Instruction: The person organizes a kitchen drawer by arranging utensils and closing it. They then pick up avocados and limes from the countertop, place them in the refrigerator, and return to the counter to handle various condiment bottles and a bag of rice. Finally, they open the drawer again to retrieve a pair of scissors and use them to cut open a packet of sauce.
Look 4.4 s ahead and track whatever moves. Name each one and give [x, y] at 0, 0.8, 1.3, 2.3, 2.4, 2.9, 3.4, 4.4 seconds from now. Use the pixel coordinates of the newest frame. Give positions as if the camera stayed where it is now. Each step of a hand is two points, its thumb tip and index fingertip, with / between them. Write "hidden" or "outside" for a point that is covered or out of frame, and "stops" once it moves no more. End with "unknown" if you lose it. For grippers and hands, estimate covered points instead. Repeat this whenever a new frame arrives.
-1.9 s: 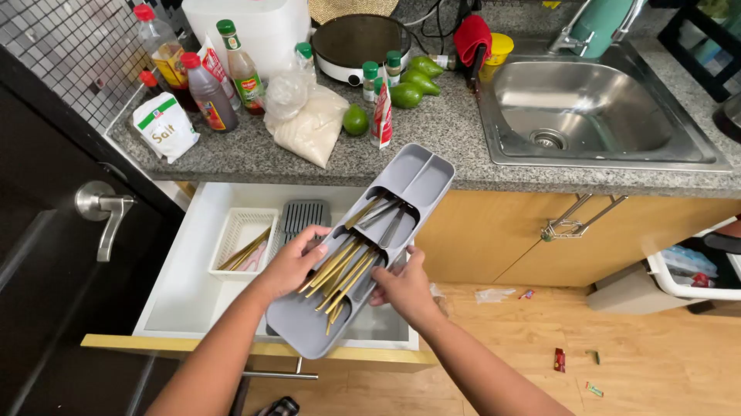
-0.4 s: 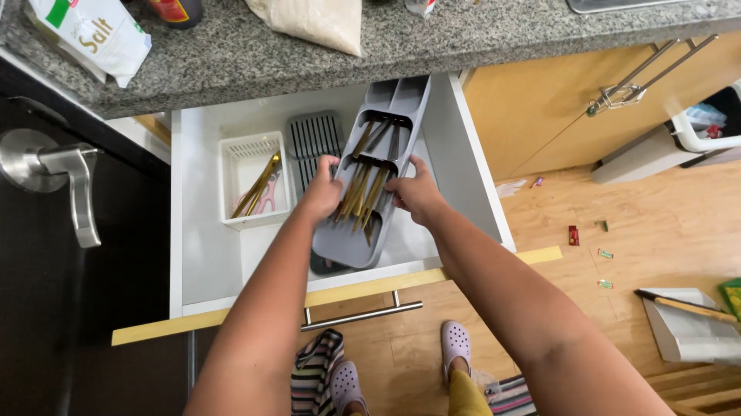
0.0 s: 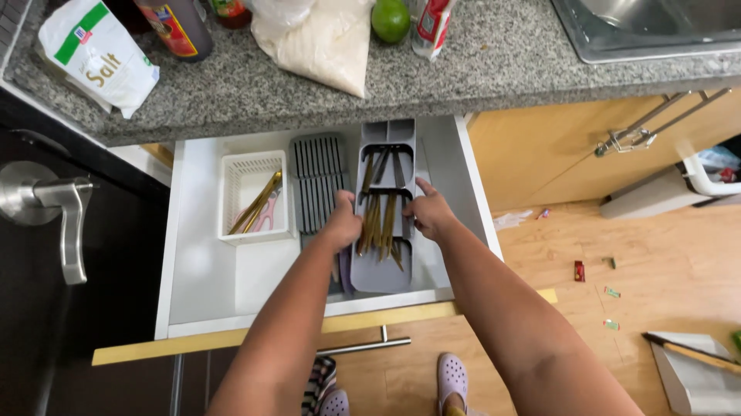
gray cutlery tray with gold utensils: [383, 208] [398, 212] [398, 214] [410, 218] [401, 217] [400, 221] [392, 220] [390, 215]
left hand: [361, 216]/[350, 198] [381, 241]/[367, 202] [384, 228]/[365, 183] [383, 232]/[368, 189] [379, 230]/[367, 188] [372, 228]/[365, 189] [376, 230]/[367, 184] [360, 210]/[349, 162]
right hand: [407, 213]/[416, 180] [417, 214]/[417, 198] [421, 228]/[416, 211] [428, 226]/[428, 218] [421, 224]/[419, 215] [419, 228]/[425, 223] [407, 224]/[413, 225] [411, 217]/[411, 222]

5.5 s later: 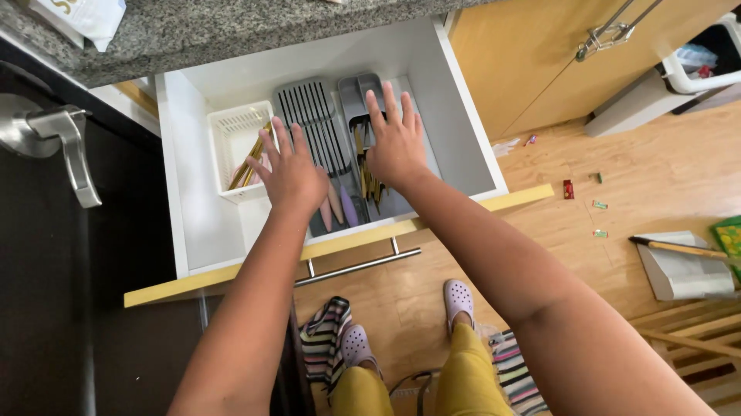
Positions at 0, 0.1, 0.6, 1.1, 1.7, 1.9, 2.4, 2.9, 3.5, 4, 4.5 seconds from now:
white drawer with wooden front: [328, 156] [328, 156] [328, 156] [297, 117] [296, 101] [297, 94] [293, 83] [292, 67] [299, 59] [314, 60] [314, 60]
left hand: [319, 172]/[291, 125] [312, 174]/[284, 129] [311, 168]/[299, 145] [261, 79]/[248, 48] [273, 62]/[227, 13] [274, 55]/[235, 12] [255, 27]/[238, 7] [242, 5]/[239, 18] [244, 1]/[240, 18] outside outside
right hand: [378, 149]/[372, 91] [378, 153]/[371, 94] [370, 160]/[361, 115] [328, 91]/[305, 37] [318, 67]/outside [316, 59]/outside [311, 37]/outside [317, 20]/[332, 6] [320, 16]/[332, 3] [341, 20]/outside outside

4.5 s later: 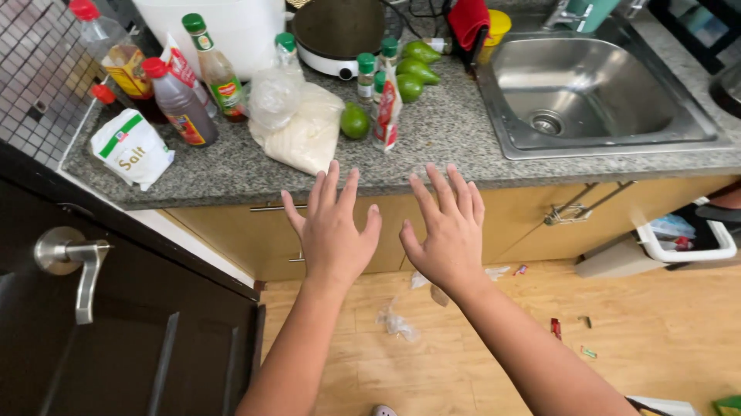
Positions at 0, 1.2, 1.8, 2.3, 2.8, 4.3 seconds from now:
left hand: [374, 211]/[354, 173] [487, 143]/[479, 94] [556, 118]/[545, 76] [535, 101]/[526, 59] [449, 84]/[423, 44] [414, 98]/[401, 72]
right hand: [407, 226]/[413, 176] [536, 136]/[548, 96] [589, 113]/[592, 76] [573, 100]/[575, 62] [466, 74]/[464, 31] [418, 83]/[401, 52]

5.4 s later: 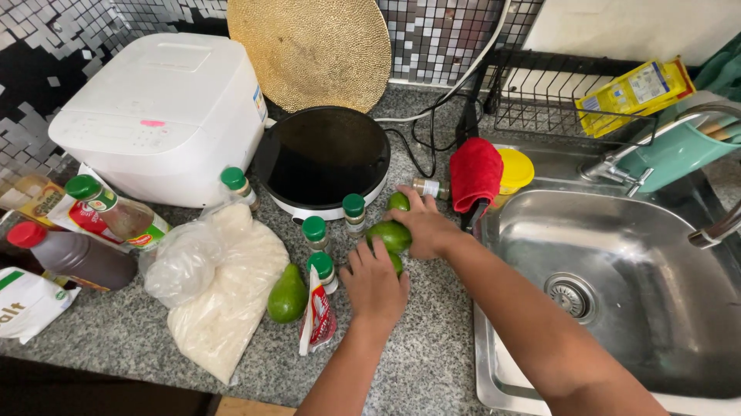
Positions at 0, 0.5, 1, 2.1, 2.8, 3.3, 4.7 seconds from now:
long-necked green avocado: [389, 236] [393, 236] [401, 236] [521, 269] [647, 363] outside outside
plump green avocado: [399, 203] [425, 213] [462, 248] [578, 308] outside outside outside
small green avocado: [391, 263] [369, 272] [369, 272] [369, 272] [369, 272] [369, 272] hidden
left hand: [405, 275]/[373, 238] [411, 266]/[389, 229] [404, 247]/[401, 220] [560, 296]/[537, 265] outside/[692, 363] outside outside
right hand: [416, 251]/[384, 221] [420, 244]/[412, 228] [453, 264]/[451, 247] [576, 311]/[582, 276] outside outside outside

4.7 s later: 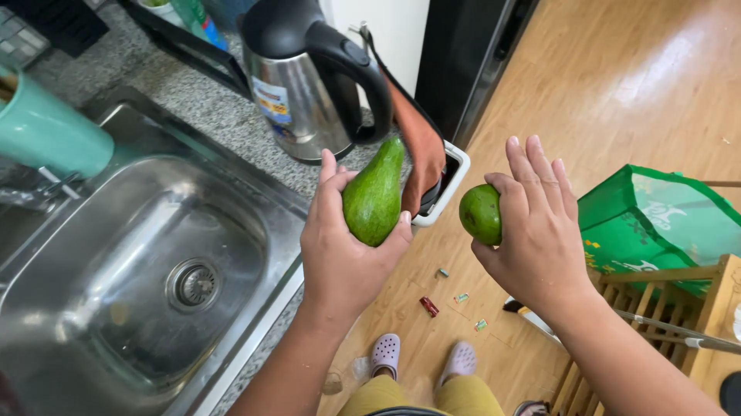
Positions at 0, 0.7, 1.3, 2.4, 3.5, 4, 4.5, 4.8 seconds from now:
long-necked green avocado: [374, 196] [526, 107] [551, 25] outside outside outside stops
plump green avocado: [483, 214] [608, 133] [632, 34] outside outside outside outside outside
left hand: [405, 219]/[352, 170] [556, 123]/[508, 90] [579, 32]/[524, 15] outside outside outside stops
right hand: [482, 239]/[493, 178] [605, 157]/[617, 99] [631, 59]/[637, 3] outside outside outside outside outside

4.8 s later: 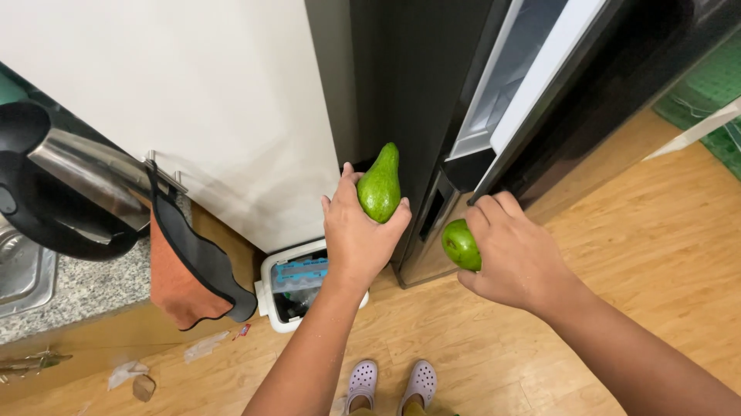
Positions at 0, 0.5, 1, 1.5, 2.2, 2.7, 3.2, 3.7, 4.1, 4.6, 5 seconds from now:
long-necked green avocado: [380, 186] [383, 190] [384, 190] [382, 196] [372, 215] [417, 219] [437, 224] [448, 218] [456, 231] [475, 259] [481, 288]
plump green avocado: [462, 244] [454, 221] [435, 237] [424, 223] [438, 244] [448, 260] [489, 275] [494, 278] [522, 290] [550, 333] [587, 363]
steel upper freezer door: [614, 92] [605, 82] [587, 85] stops
steel lower refrigerator door: [556, 202] [556, 202] [556, 202] [525, 196] [551, 200] [592, 194] [623, 210] [649, 216] [677, 222] [702, 260] [725, 287]
left hand: [406, 203]/[353, 168] [407, 206]/[360, 173] [407, 207]/[362, 175] [405, 210]/[360, 179] [394, 226]/[352, 206] [440, 229]/[404, 213] [459, 236]/[425, 219] [470, 232]/[434, 212] [478, 244]/[442, 222] [498, 274]/[464, 253] [499, 313]/[473, 281]
right hand: [466, 273]/[468, 226] [460, 244]/[455, 204] [453, 252]/[442, 218] [435, 241]/[441, 209] [429, 236]/[433, 212] [455, 288]/[468, 249] [490, 301]/[509, 261] [491, 300]/[518, 269] [513, 315]/[546, 284] [538, 353]/[574, 328] [566, 378]/[620, 346]

